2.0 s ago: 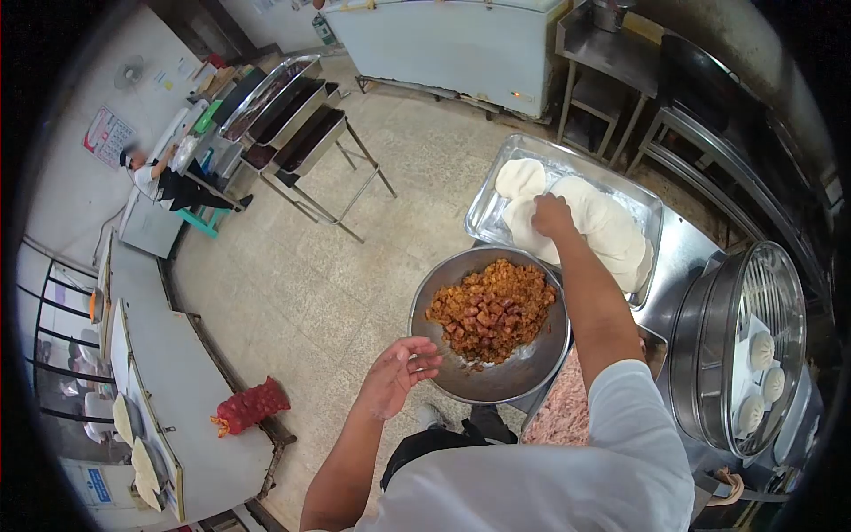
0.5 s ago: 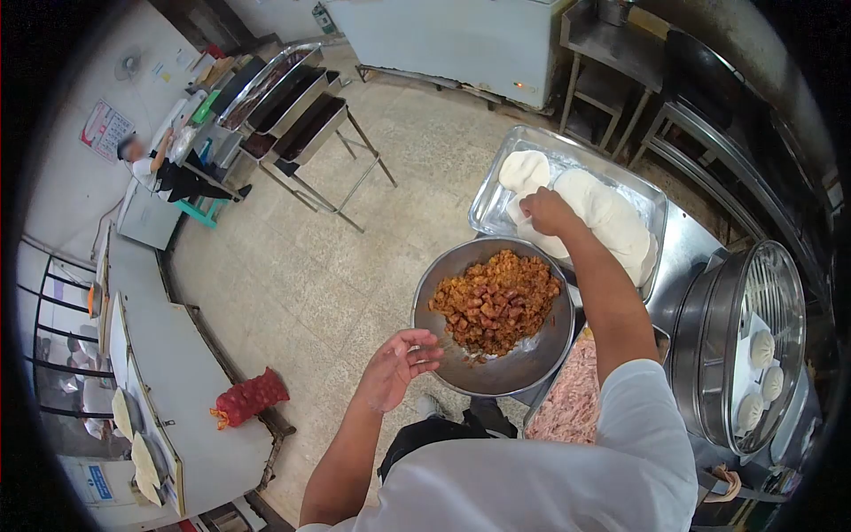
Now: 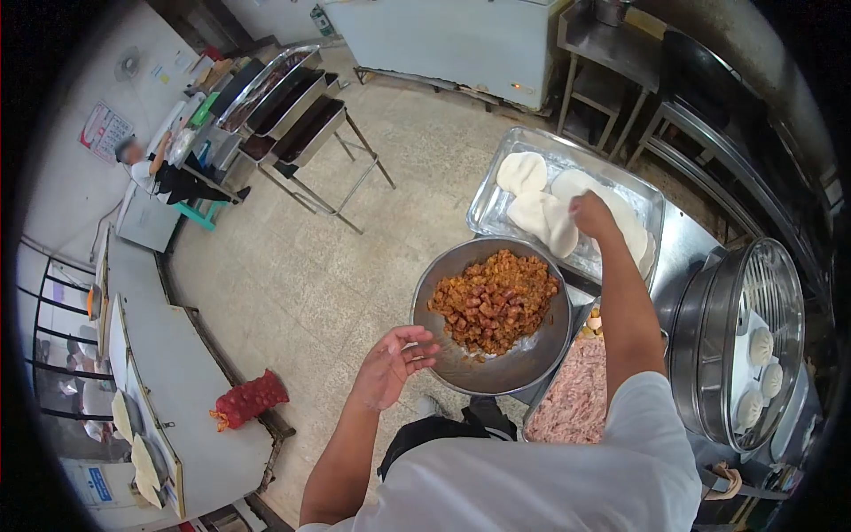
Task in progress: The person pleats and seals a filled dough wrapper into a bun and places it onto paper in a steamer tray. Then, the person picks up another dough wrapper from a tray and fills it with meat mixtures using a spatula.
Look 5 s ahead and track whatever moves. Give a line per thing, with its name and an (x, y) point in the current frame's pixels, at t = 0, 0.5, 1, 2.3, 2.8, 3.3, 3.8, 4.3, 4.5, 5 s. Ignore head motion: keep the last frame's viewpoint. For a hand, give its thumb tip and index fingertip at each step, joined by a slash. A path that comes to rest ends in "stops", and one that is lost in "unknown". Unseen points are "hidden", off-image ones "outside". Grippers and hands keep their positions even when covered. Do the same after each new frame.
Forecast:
round white dough wrapper: (560, 226) (553, 216) (568, 217) (598, 258) (482, 431) (517, 498) (585, 486) (523, 490) (495, 501) (454, 465)
flat metal spatula: hidden hidden hidden (651, 452) (651, 452) (651, 452) (651, 452) (651, 452) (630, 435) (639, 414)
left hand: (394, 342)/(420, 330) (410, 341)/(437, 328) (421, 321)/(450, 309) (513, 221)/(559, 233) (377, 420)/(447, 399) (439, 516)/(523, 480) (558, 508)/(597, 462) (492, 506)/(526, 475) (452, 512)/(502, 481) (408, 471)/(453, 437)
right hand: (573, 214)/(571, 210) (544, 241)/(563, 233) (579, 198)/(586, 195) (643, 248)/(628, 215) (524, 444)/(525, 398) (566, 505)/(562, 485) (623, 489)/(612, 472) (595, 489)/(600, 467) (639, 446)/(643, 436) (670, 443)/(667, 431)

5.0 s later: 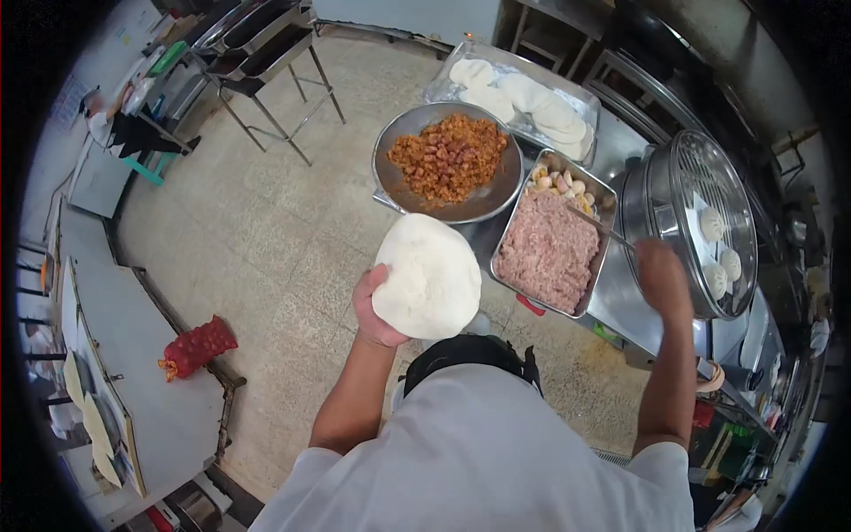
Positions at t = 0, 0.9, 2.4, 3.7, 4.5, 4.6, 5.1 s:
round white dough wrapper: (425, 277) (364, 260) (396, 258) (391, 260) (395, 246) (394, 246) (375, 233)
flat metal spatula: (606, 230) (510, 170) (441, 256) (481, 201) (452, 215) (444, 231) (433, 226)
left hand: (376, 263)/(422, 238) (331, 253)/(360, 241) (365, 251)/(394, 231) (349, 237)/(390, 226) (370, 237)/(390, 224) (368, 238)/(389, 225) (347, 230)/(366, 208)
right hand: (647, 258)/(640, 247) (533, 178)/(525, 176) (483, 272)/(467, 260) (508, 204)/(498, 200) (490, 227)/(477, 218) (484, 245)/(470, 233) (477, 263)/(462, 248)

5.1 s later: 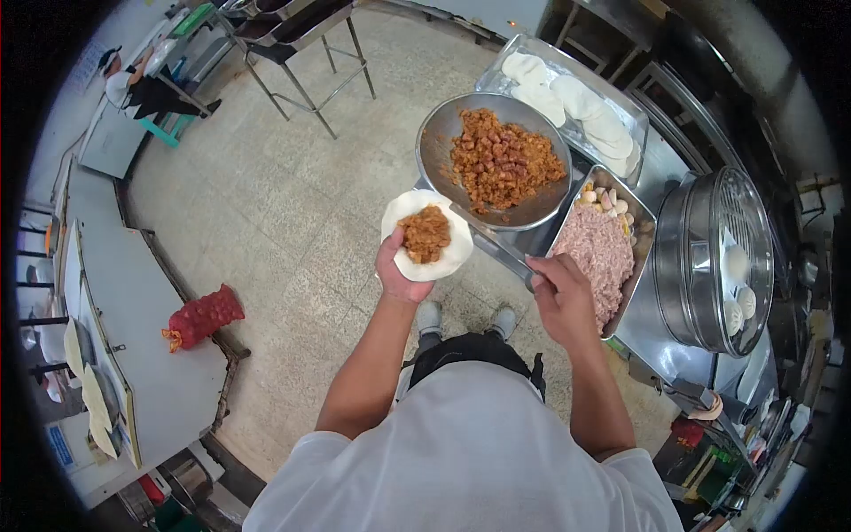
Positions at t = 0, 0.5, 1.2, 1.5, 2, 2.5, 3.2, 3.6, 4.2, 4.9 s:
round white dough wrapper: (427, 235) (449, 250) (442, 243) (426, 250) (442, 258) (451, 256) (445, 255) (443, 261) (499, 296) (481, 304)
flat metal spatula: (497, 241) (522, 266) (529, 234) (535, 184) (523, 209) (487, 250) (488, 271) (486, 287) (559, 307) (619, 270)
left hand: (398, 230)/(418, 206) (405, 237)/(448, 223) (420, 239)/(439, 217) (379, 232)/(420, 217) (417, 248)/(440, 233) (432, 246)/(448, 230) (425, 242)/(450, 223) (414, 247)/(447, 225) (474, 271)/(508, 264) (432, 300)/(478, 277)
right hand: (534, 284)/(523, 267) (584, 277)/(572, 262) (578, 249)/(567, 236) (574, 204)/(562, 194) (562, 215)/(553, 211) (536, 277)/(524, 263) (528, 318)/(520, 299) (529, 331)/(522, 312) (600, 334)/(596, 322) (643, 299)/(636, 285)

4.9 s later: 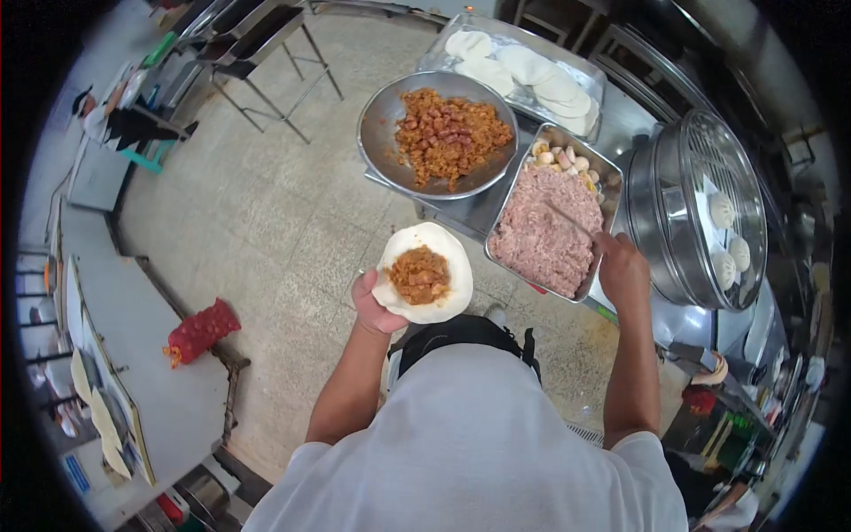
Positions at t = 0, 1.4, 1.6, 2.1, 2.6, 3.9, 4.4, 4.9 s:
round white dough wrapper: (423, 273) (465, 301) (481, 305) (498, 265) (502, 232) (519, 233) (497, 256) (457, 263)
flat metal spatula: (576, 223) (566, 276) (587, 270) (572, 281) (541, 268) (581, 269) (534, 275) (566, 266)
left hand: (369, 272)/(419, 247) (439, 292)/(465, 279) (459, 294)/(486, 284) (477, 246)/(506, 241) (482, 229)/(502, 204) (481, 234)/(512, 204) (479, 247)/(499, 226) (415, 259)/(453, 233)
right hand: (608, 252)/(599, 238) (585, 283)/(577, 274) (602, 285)/(598, 274) (600, 298)/(598, 282) (575, 303)/(575, 286) (596, 322)/(599, 299) (573, 321)/(568, 300) (599, 286)/(590, 276)

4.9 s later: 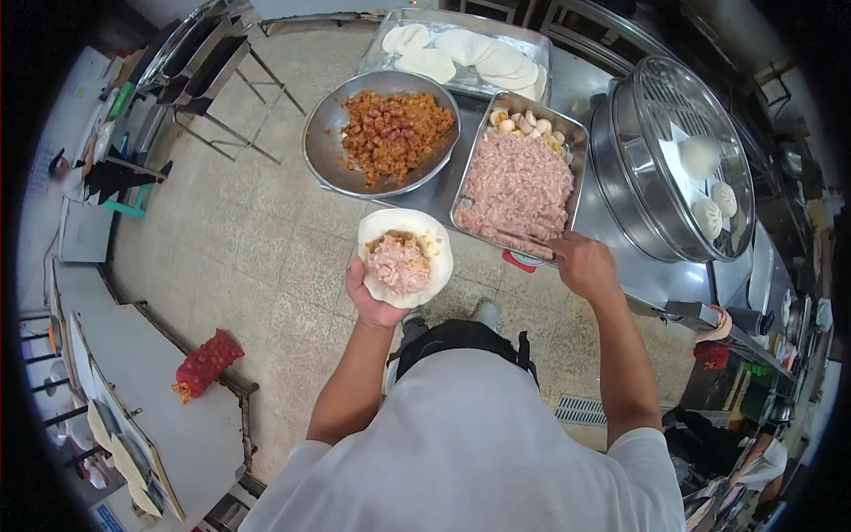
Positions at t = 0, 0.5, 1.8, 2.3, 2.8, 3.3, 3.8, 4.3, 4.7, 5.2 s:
round white dough wrapper: (404, 257) (436, 238) (366, 206) (410, 196) (409, 194) (408, 191) (442, 162) (478, 156) (482, 178) (450, 184)
flat metal spatula: (528, 241) (503, 231) (551, 178) (530, 125) (514, 118) (522, 130) (534, 128) (548, 151) (538, 193) (479, 193)
boiled egg piece: hidden hidden hidden hidden hidden (499, 107) (504, 107) (502, 132) (490, 168) (445, 184)
left hand: (360, 260)/(398, 227) (405, 238)/(434, 212) (322, 188)/(377, 178) (348, 183)/(403, 165) unknown
right hand: (566, 256)/(556, 247) (546, 269)/(540, 252) (594, 216)/(589, 203) (563, 141)/(562, 139) (541, 130)/(543, 131) (544, 149)/(543, 141) (553, 149)/(552, 140) (590, 179)/(584, 167) (588, 230)/(585, 221) (530, 259)/(524, 230)

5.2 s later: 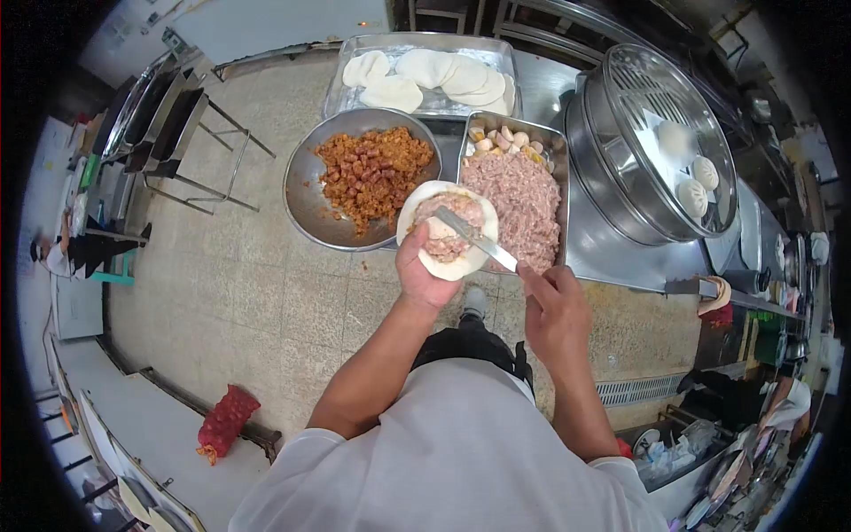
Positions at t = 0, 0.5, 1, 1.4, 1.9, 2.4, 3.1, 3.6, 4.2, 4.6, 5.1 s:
round white dough wrapper: (447, 230) (405, 256) (436, 280) (473, 271) (479, 277) (414, 289) (452, 293) (477, 318) (482, 334) stops
flat metal spatula: (480, 241) (479, 254) (485, 287) (527, 273) (509, 278) (549, 257) (573, 270) stops
boiled egg piece: (440, 227) (393, 246) (440, 298) (472, 286) (485, 284) (436, 273) (450, 290) (463, 319) (478, 333) (478, 331) (482, 337)
left hand: (421, 225)/(444, 196) (358, 253)/(397, 221) (397, 277)/(447, 248) (435, 272)/(473, 236) (445, 269)/(477, 244) (332, 291)/(406, 253) (356, 274)/(447, 244) (368, 309)/(462, 262) (393, 313)/(482, 281) (409, 298)/(486, 289) (426, 290)/(490, 298)
right hand: (537, 292)/(528, 266) (516, 307)/(512, 283) (535, 337)/(530, 319) (582, 305)/(574, 288) (559, 323)/(553, 303) (574, 270)/(568, 260) (504, 294)/(498, 295) (532, 313)/(536, 309) (531, 326)/(535, 324) (526, 326)/(528, 326) (524, 328)/(527, 327)

